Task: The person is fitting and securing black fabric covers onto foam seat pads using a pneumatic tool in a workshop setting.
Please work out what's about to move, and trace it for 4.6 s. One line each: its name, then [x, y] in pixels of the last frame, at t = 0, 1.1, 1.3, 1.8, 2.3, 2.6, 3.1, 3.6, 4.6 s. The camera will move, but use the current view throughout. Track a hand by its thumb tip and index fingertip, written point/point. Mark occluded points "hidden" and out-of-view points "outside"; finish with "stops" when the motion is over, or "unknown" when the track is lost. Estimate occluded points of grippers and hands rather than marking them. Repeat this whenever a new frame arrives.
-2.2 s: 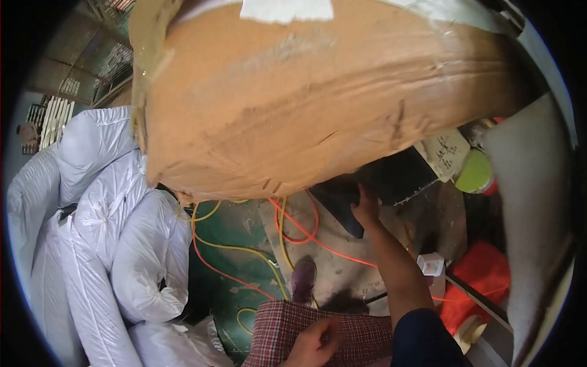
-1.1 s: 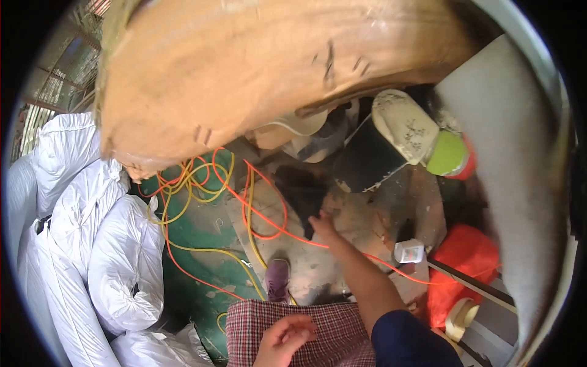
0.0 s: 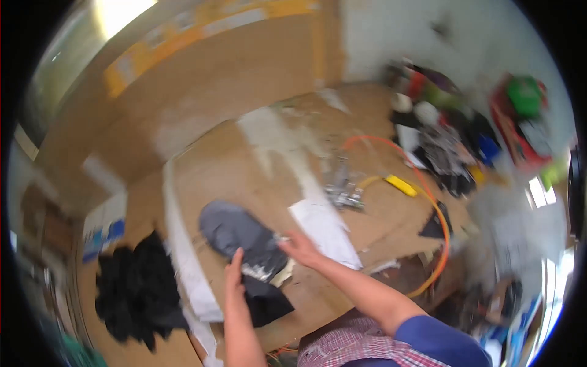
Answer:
black fabric seat cover: [266, 303] [398, 295] [425, 265] [430, 243] [437, 245] [436, 243] [426, 242] [423, 251] [436, 242]
gray-topped foam seat form: [244, 239] [452, 300] [428, 286] [421, 271] stops
left hand: [238, 254]/[238, 257] [416, 269]/[415, 266] [440, 237]/[437, 235] [434, 195]/[433, 194] [434, 200]/[434, 199] [435, 197]/[433, 195] [432, 190]/[429, 189] [426, 192]/[424, 192] [438, 196]/[438, 195]
right hand: [280, 248]/[288, 234] [446, 309]/[454, 310] [431, 297]/[437, 291] [435, 239]/[438, 239] [416, 240]/[418, 235] [398, 275]/[397, 277] [420, 260]/[414, 261] [426, 264]/[425, 267] [433, 237]/[435, 238]

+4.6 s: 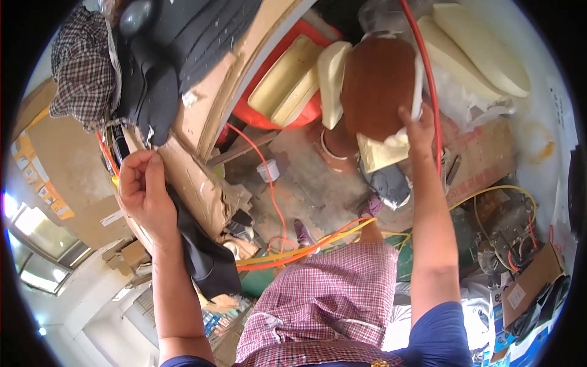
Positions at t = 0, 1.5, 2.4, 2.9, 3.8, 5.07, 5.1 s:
black fabric seat cover: [206, 257] [278, 271] [279, 281] [293, 271] hidden hidden hidden
orange seat form with black underside: hidden [224, 192] [227, 209] [237, 241] [245, 241] [160, 338] [155, 339]
left hand: [151, 158]/[151, 154] [276, 270]/[277, 267] [280, 285]/[280, 283] [283, 264]/[289, 262] [213, 236]/[218, 232] [206, 345]/[206, 335] [191, 339]/[192, 328]
right hand: [396, 110]/[414, 104] [248, 202]/[253, 198] [237, 215]/[241, 211] [239, 242]/[238, 236] [242, 245]/[243, 233] [166, 298]/[161, 297] [152, 289]/[147, 287]

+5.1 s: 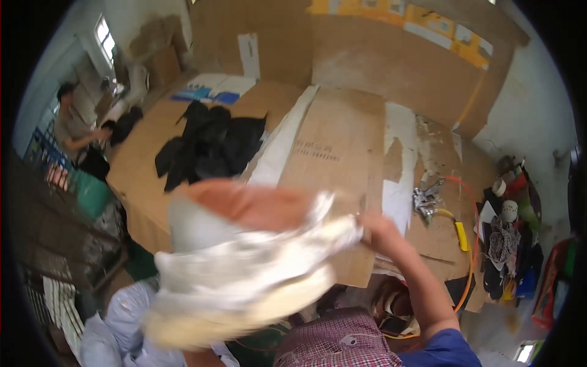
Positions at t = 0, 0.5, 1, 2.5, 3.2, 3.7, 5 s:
black fabric seat cover: hidden [295, 220] [297, 164] [353, 166] [347, 178] [342, 180] [347, 171]
orange seat form with black underside: [252, 257] [365, 175] [352, 215] stops
left hand: [206, 293]/[207, 272] [296, 204]/[291, 199] [295, 132]/[302, 134] [309, 181]/[312, 180] [308, 158]/[309, 152] [323, 135]/[317, 136] [331, 161]/[325, 147]
right hand: [362, 238]/[361, 226] [393, 198]/[394, 195] [384, 183]/[395, 170] [374, 175]/[394, 160] [386, 192]/[400, 184] [382, 174]/[380, 179] [385, 192]/[386, 187]

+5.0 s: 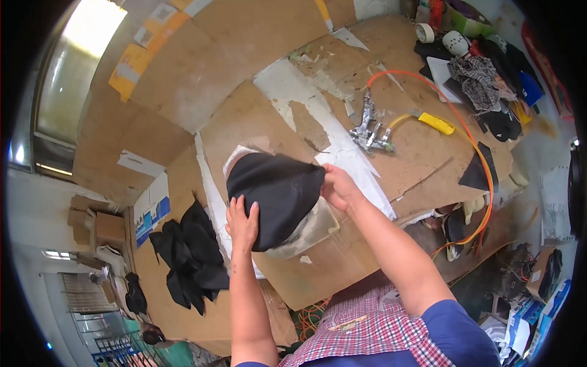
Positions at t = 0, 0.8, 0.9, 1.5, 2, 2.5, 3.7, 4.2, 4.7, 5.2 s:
black seat cover with white stitching: hidden hidden hidden hidden hidden [560, 260] hidden [564, 245] [497, 203] [249, 154]
left hand: [255, 204]/[241, 195] [231, 163]/[229, 166] [212, 159]/[211, 162] [246, 162]/[230, 155] [264, 175]/[243, 165] [240, 164]/[228, 155] [521, 239]/[524, 234] [563, 222]/[563, 227] [484, 254]/[487, 239] [192, 238]/[198, 229]
right hand: [320, 176]/[318, 170] [321, 172]/[316, 175] [312, 171]/[308, 170] [281, 148]/[287, 147] [281, 125]/[284, 126] [384, 225]/[387, 233] [555, 273]/[556, 269] [559, 262]/[560, 258] [550, 227]/[541, 203] [261, 116]/[256, 118]

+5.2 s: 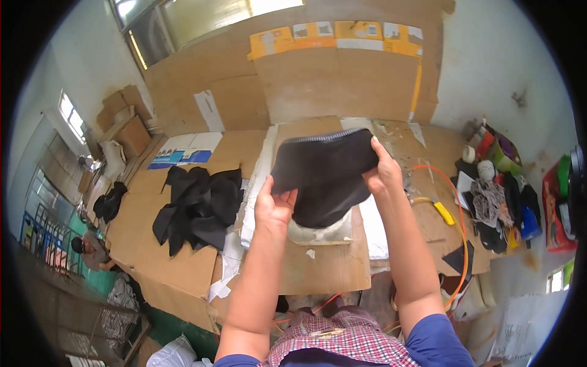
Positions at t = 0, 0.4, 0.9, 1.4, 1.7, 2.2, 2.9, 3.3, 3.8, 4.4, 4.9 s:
black seat cover with white stitching: [323, 161] [304, 162] [321, 194] [316, 189] [310, 185] [306, 180] [330, 265] [449, 302] [503, 342] outside [506, 366]
left hand: [266, 176]/[275, 174] [263, 192]/[271, 180] [284, 216]/[280, 216] [280, 208]/[279, 206] [290, 217]/[285, 219] [295, 212]/[291, 213] [223, 338]/[229, 335] [404, 282]/[404, 286] [481, 337]/[483, 332] [471, 313]/[470, 311] [490, 246]/[490, 244]
right hand: [373, 138]/[366, 138] [350, 157]/[342, 149] [359, 205]/[360, 200] [352, 192]/[352, 191] [358, 192]/[358, 191] [348, 180]/[349, 176] [337, 298]/[328, 282] [457, 301]/[464, 297] [482, 348]/[481, 345] outside [518, 216]/[521, 214]

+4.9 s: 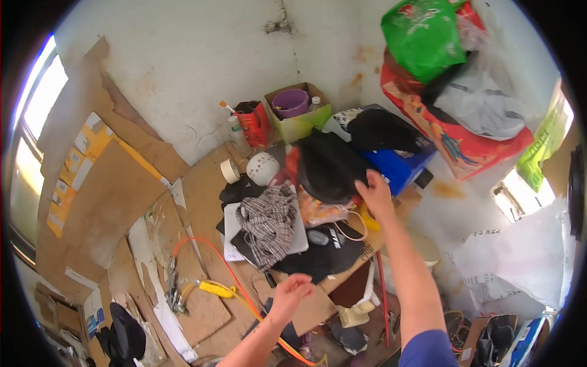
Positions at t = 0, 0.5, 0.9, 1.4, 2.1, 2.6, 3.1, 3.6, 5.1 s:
black leatherette seat cover: [332, 163] [376, 145] [361, 202] outside [77, 337] [128, 330] [120, 328] [118, 328] [105, 360]
black leatherette piece: hidden [322, 157] [258, 193] [248, 195] stops
metal pneumatic spray gun with hoses: [174, 294] [174, 294] [174, 294] [174, 294] [174, 294] [174, 294] [195, 291] [158, 214] outside
left hand: [309, 285]/[310, 280] [282, 162]/[283, 152] [268, 228]/[265, 215] [188, 357]/[201, 344] [83, 344]/[78, 331] [137, 344]/[136, 340] [133, 337]/[129, 329] [126, 340]/[123, 334] outside
right hand: [357, 183]/[368, 171] [412, 140]/[412, 131] [402, 191]/[390, 175] [283, 346]/[250, 337] [87, 302]/[84, 296] [156, 323]/[157, 312] [194, 277]/[184, 271] [164, 212]/[156, 205] outside

